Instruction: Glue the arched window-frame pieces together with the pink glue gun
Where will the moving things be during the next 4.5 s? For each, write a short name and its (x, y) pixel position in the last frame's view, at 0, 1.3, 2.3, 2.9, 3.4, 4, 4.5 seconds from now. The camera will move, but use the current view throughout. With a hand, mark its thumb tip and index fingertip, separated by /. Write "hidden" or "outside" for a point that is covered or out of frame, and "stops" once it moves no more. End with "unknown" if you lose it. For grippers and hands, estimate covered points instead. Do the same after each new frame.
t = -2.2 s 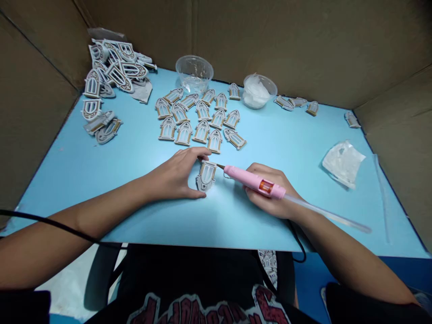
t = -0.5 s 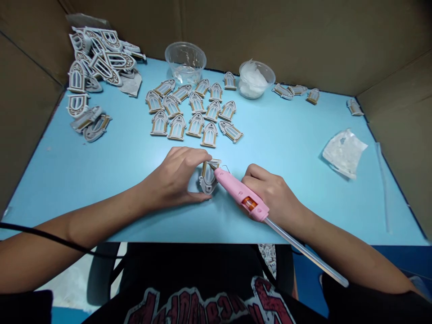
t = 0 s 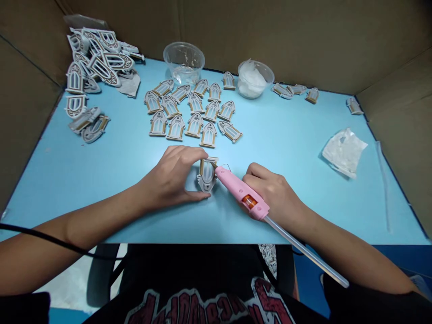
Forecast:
pink hot glue gun: (243, 193) (240, 191) (262, 151) (261, 150) (262, 147) (273, 139) (274, 141)
white and gold arched window frame: (207, 175) (206, 172) (211, 184) (210, 185) (213, 183) (225, 190) (340, 99)
left hand: (209, 187)/(210, 158) (209, 186)/(209, 160) (204, 201)/(216, 168) (166, 203)/(173, 162) (210, 200)/(223, 167) (214, 225)/(219, 219) (213, 182)/(224, 159)
right hand: (241, 189)/(250, 200) (241, 188)/(243, 194) (257, 161)/(263, 162) (257, 161)/(260, 161) (257, 159)/(260, 159) (266, 152)/(270, 152) (267, 153)/(264, 150)

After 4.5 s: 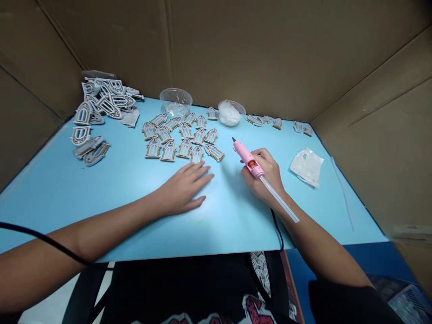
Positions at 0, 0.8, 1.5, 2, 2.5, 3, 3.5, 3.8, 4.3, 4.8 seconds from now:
pink hot glue gun: (249, 159) (241, 168) (232, 186) (226, 197) (226, 201) (227, 202) stops
white and gold arched window frame: (196, 155) (195, 175) (193, 177) (195, 176) (199, 181) stops
left hand: (202, 197)/(212, 176) (198, 191)/(198, 152) (193, 193)/(196, 153) (196, 190)/(201, 161) (197, 195)/(204, 165) (198, 198)/(206, 166) (199, 198)/(205, 166) (200, 197)/(206, 166) (201, 196)/(205, 165) (200, 195)/(201, 163)
right hand: (245, 169)/(243, 167) (236, 177)/(237, 178) (228, 192)/(231, 193) (226, 193)/(227, 200) (229, 189)/(233, 201) (231, 189)/(236, 203) (233, 190)/(238, 204) (233, 190)/(238, 204) (233, 189)/(237, 203) (233, 190)/(234, 201)

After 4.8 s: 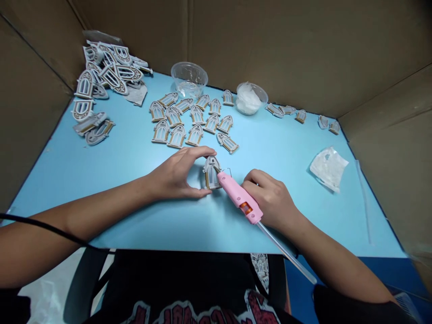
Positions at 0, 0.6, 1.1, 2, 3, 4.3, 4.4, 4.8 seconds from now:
pink hot glue gun: (240, 198) (241, 197) (250, 193) (256, 180) (285, 153) (282, 153) (284, 152) (286, 152)
white and gold arched window frame: (212, 173) (212, 171) (211, 171) (208, 176) (205, 188) stops
left hand: (209, 190)/(215, 155) (211, 189)/(216, 153) (209, 189)/(212, 152) (206, 189)/(211, 153) (211, 176)/(209, 179) (209, 179)/(201, 184) (206, 177)/(199, 181) (181, 140)/(178, 144)
right hand: (246, 188)/(246, 199) (246, 188)/(245, 198) (246, 188)/(249, 197) (249, 188)/(250, 191) (266, 163)/(265, 162) stops

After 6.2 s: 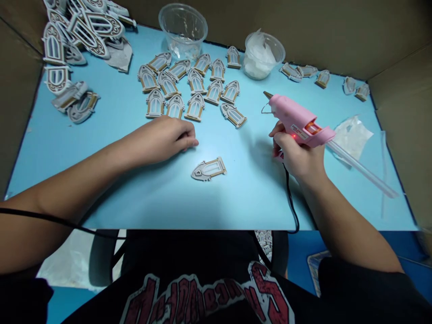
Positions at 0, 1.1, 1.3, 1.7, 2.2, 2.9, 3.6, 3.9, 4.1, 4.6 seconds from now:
pink hot glue gun: (299, 122) (310, 125) (309, 126) (302, 128) (301, 130) (264, 170) (254, 179) stops
white and gold arched window frame: (209, 169) (209, 169) (212, 170) (211, 144) (207, 156) (212, 150) (218, 154) stops
left hand: (197, 144)/(189, 149) (195, 184)/(217, 145) (203, 185)/(220, 144) (202, 177)/(216, 131) (199, 178)/(214, 128) (212, 170)/(222, 116) (219, 176)/(233, 126) stops
right hand: (273, 139)/(273, 139) (275, 141)/(274, 145) (275, 142)/(274, 145) (273, 148)/(269, 149) (273, 148)/(269, 148) (249, 172)/(255, 175) (258, 163)/(259, 180) (255, 164)/(261, 181) (252, 164)/(262, 182) (256, 162)/(263, 182)

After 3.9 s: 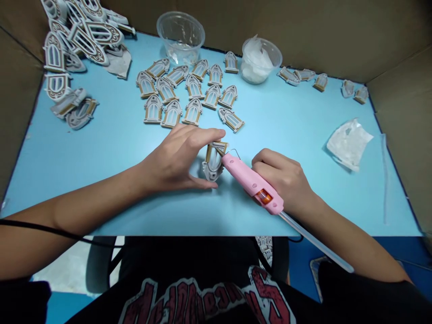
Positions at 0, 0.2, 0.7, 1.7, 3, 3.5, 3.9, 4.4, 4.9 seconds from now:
pink hot glue gun: (253, 184) (254, 183) (253, 184) (255, 181) (252, 181) (253, 180) (254, 180) (253, 180) (271, 144)
white and gold arched window frame: (215, 160) (215, 160) (214, 161) (214, 157) (214, 157) (213, 157) (214, 157) (213, 155) (209, 149)
left hand: (219, 183)/(232, 133) (220, 185)/(231, 136) (218, 184)/(230, 136) (220, 185)/(226, 134) (221, 185)/(226, 136) (220, 183)/(225, 132) (221, 183)/(226, 132) (219, 179)/(228, 138) (215, 171)/(217, 120)
right hand: (253, 169)/(259, 187) (250, 169)/(260, 187) (254, 167)/(261, 188) (254, 168)/(263, 185) (254, 169)/(250, 179) (256, 169)/(252, 179) (257, 169)/(253, 179) (255, 169)/(253, 179) (266, 156)/(271, 158)

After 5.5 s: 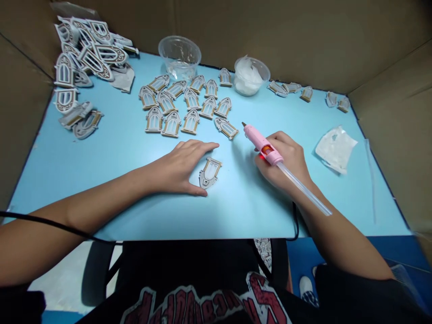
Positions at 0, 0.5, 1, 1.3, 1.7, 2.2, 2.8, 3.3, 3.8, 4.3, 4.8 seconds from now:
pink hot glue gun: (263, 145) (262, 145) (264, 145) (269, 142) (299, 124) (377, 157) (374, 161) (297, 129) (321, 119) (309, 124) (290, 132)
white and gold arched window frame: (210, 173) (210, 173) (210, 173) (210, 173) (210, 173) (209, 165) (214, 169) (215, 165) (228, 163) (327, 105) (327, 105)
white and gold arched window frame: (226, 129) (226, 129) (226, 129) (226, 129) (226, 129) (226, 129) (226, 129) (226, 129) (226, 129) (229, 126) (219, 157)
crumpled white tissue: (335, 148) (335, 148) (335, 148) (335, 148) (335, 148) (335, 148) (333, 149) (357, 150) stops
left hand: (206, 194)/(218, 149) (188, 196)/(202, 152) (185, 199)/(202, 174) (189, 205)/(204, 190) (188, 203)/(205, 191) (189, 196)/(199, 181) (192, 198)/(201, 182) (193, 188)/(194, 175) (216, 178)/(208, 181) (222, 148)/(222, 131) (208, 168)/(212, 166)
right hand: (258, 157)/(261, 157) (258, 156)/(260, 156) (258, 157)/(258, 156) (259, 155)/(255, 153) (284, 138)/(284, 133) (354, 165)/(353, 150) (348, 168)/(357, 165) (274, 144)/(274, 142) (293, 129)/(294, 127) (281, 136)/(283, 133) (268, 147)/(267, 142)

